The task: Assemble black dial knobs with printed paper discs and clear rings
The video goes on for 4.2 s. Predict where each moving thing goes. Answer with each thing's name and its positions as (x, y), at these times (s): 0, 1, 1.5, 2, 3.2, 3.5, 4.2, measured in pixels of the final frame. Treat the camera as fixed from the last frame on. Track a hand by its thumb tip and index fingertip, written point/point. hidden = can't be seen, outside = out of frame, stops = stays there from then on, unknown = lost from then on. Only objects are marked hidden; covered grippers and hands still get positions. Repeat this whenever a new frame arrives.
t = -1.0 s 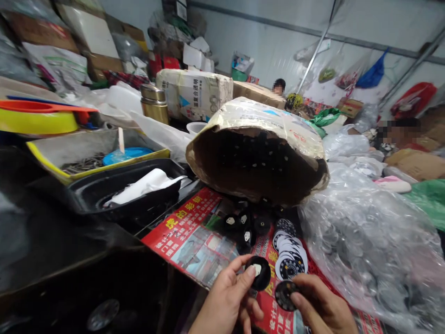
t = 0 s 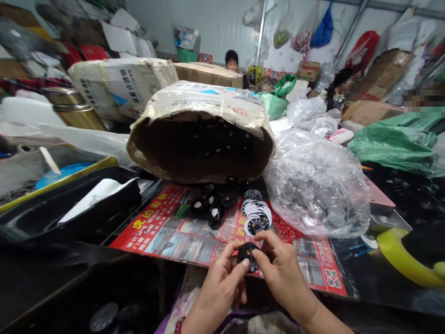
black dial knob: (248, 257) (263, 257) (261, 243) (266, 231) (286, 245) (283, 244) (290, 243)
printed paper dial disc: (250, 261) (262, 258) (261, 243) (266, 232) (280, 246) (278, 245) (282, 244)
left hand: (251, 257)/(250, 247) (264, 256)/(256, 246) (266, 243)/(258, 233) (277, 237)/(267, 235) (285, 248)/(279, 237) (281, 245)/(278, 237) (283, 239)/(282, 238)
right hand: (256, 248)/(251, 243) (292, 266)/(288, 259) (299, 241)/(296, 246) (287, 249)/(288, 252) (283, 250)/(287, 232) (280, 247)/(286, 237) (290, 239)/(283, 245)

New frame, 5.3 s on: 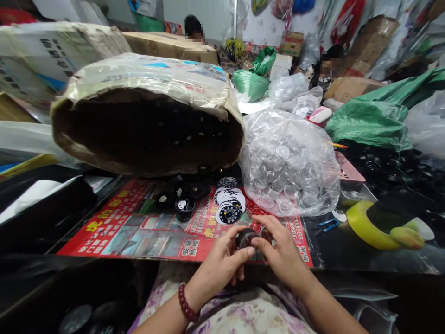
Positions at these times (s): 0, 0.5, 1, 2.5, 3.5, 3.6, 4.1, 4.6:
black dial knob: (246, 241) (225, 274) hidden hidden hidden hidden hidden hidden
black dial knob: (184, 210) (184, 210) (184, 210) (216, 234) (224, 234) (223, 234) (234, 248) (222, 239)
printed paper dial disc: hidden hidden (229, 213) (229, 227) (226, 234) (228, 236) (236, 251) (223, 239)
clear plastic ring: (247, 240) (228, 270) hidden hidden hidden hidden hidden hidden
left hand: (256, 247)/(253, 232) (223, 285)/(231, 267) (146, 242)/(152, 237) (209, 224)/(217, 219) (228, 237)/(225, 222) (227, 238)/(225, 226) (234, 245)/(232, 231) (225, 234)/(228, 228)
right hand: (255, 239)/(248, 226) (246, 258)/(242, 248) (249, 221)/(250, 225) (228, 229)/(230, 236) (229, 229)/(231, 240) (230, 230)/(232, 235) (244, 253)/(242, 230) (261, 224)/(258, 229)

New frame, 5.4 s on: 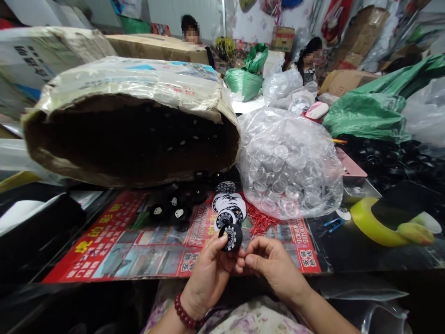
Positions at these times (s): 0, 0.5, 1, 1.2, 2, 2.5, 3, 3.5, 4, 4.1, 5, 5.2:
black dial knob: (232, 238) (243, 241) (236, 236) (233, 237) (242, 242) (243, 242) (243, 239) (240, 238) (244, 243) (246, 242) (238, 268) (239, 268)
printed paper dial disc: (229, 238) (243, 240) (236, 235) (233, 236) (242, 241) (243, 241) (243, 237) (240, 238) (244, 243) (246, 242) hidden hidden
clear plastic ring: hidden hidden hidden hidden hidden hidden hidden hidden (280, 246) (273, 243) (239, 264) (239, 265)
left hand: (231, 234)/(235, 239) (248, 245)/(245, 228) (244, 242)/(239, 226) (246, 249)/(236, 226) (248, 247)/(245, 230) (247, 246)/(247, 231) (245, 239)/(245, 228) (242, 235)/(239, 231) (249, 242)/(245, 228) (253, 247)/(247, 229) (241, 278)/(250, 262) (236, 278)/(244, 262)
right hand: (244, 255)/(248, 257) (251, 242)/(244, 248) (253, 249)/(246, 256) (249, 254)/(245, 261) (250, 246)/(245, 252) (248, 246)/(252, 229) (247, 240)/(245, 234) (279, 216)/(278, 216) (284, 244)/(282, 243) (276, 244)/(272, 242) (241, 271)/(235, 263) (235, 270)/(230, 266)

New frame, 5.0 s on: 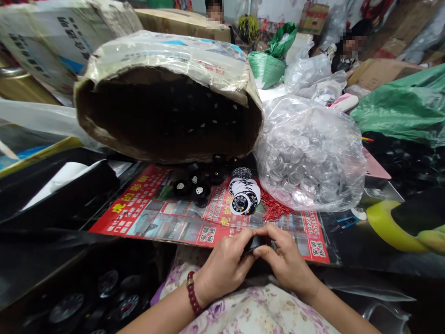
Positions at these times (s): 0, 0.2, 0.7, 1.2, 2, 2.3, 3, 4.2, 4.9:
black dial knob: (254, 244) (255, 244) (233, 252) hidden hidden hidden hidden hidden hidden
black dial knob: (200, 195) (200, 195) (200, 195) (200, 195) (237, 219) (240, 220) (238, 230) (232, 216) (235, 214)
printed paper dial disc: (241, 203) (241, 203) (241, 203) (239, 203) (239, 216) (248, 218) (240, 231) (234, 217) (234, 214)
clear plastic ring: (255, 241) (256, 242) (234, 249) hidden hidden hidden hidden hidden hidden
left hand: (257, 253)/(265, 241) (252, 252)/(259, 240) (228, 268)/(234, 253) (156, 229)/(157, 234) (235, 215)/(235, 208) (240, 216)/(240, 208) (239, 225)/(238, 223) (234, 217)/(233, 206) (235, 214)/(243, 218)
right hand: (258, 247)/(252, 239) (252, 245)/(248, 241) (250, 242)/(245, 228) (243, 204)/(238, 199) (242, 212)/(238, 204) (251, 211)/(252, 216) (242, 222)/(241, 227) (278, 216)/(275, 219) (249, 229)/(250, 232)

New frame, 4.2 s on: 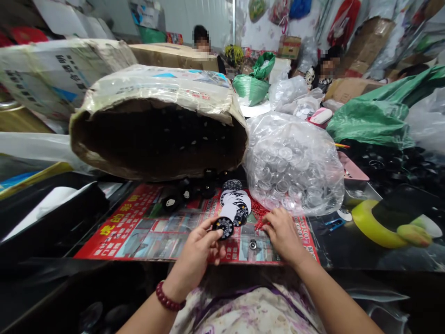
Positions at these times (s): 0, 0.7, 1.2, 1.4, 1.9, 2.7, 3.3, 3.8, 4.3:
black dial knob: (223, 228) (225, 226) (235, 228) (235, 230) (235, 230) (232, 234) (244, 234) (237, 247) hidden
printed paper dial disc: (223, 228) (222, 225) (234, 226) (234, 227) (234, 227) (231, 230) (243, 233) hidden hidden
clear plastic ring: hidden hidden hidden hidden hidden hidden (259, 237) (236, 243) hidden
left hand: (223, 229)/(223, 218) (224, 225)/(232, 229) (239, 233)/(237, 219) (240, 232)/(239, 221) (237, 228)/(239, 223) (241, 227)/(236, 224) (251, 242)/(246, 223) (240, 252)/(245, 238) (146, 249)/(147, 252)
right hand: (268, 224)/(265, 227) (237, 239)/(239, 242) (243, 231)/(237, 237) (242, 233)/(239, 236) (237, 231)/(243, 221) (286, 186)/(278, 182) (259, 236)/(254, 235) (239, 247)/(234, 242) (229, 214)/(220, 213)

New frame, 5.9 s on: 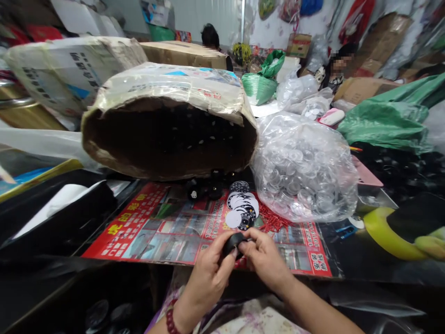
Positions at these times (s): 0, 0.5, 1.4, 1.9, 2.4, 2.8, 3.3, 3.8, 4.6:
black dial knob: (235, 245) (232, 236) (229, 233) (242, 234) (243, 235) (243, 234) (246, 234) (235, 240) (244, 253)
printed paper dial disc: (237, 250) (233, 236) (227, 233) (242, 232) (243, 233) (242, 232) (247, 232) (235, 236) hidden
clear plastic ring: hidden hidden hidden hidden hidden hidden hidden (287, 196) (244, 249)
left hand: (237, 249)/(239, 235) (234, 233)/(237, 232) (231, 230)/(234, 238) (246, 239)/(242, 224) (246, 238)/(244, 226) (244, 236)/(245, 227) (248, 236)/(250, 231) (245, 237)/(241, 232) (248, 265)/(250, 241)
right hand: (237, 243)/(238, 245) (277, 226)/(274, 231) (241, 251)/(243, 257) (249, 238)/(242, 243) unknown

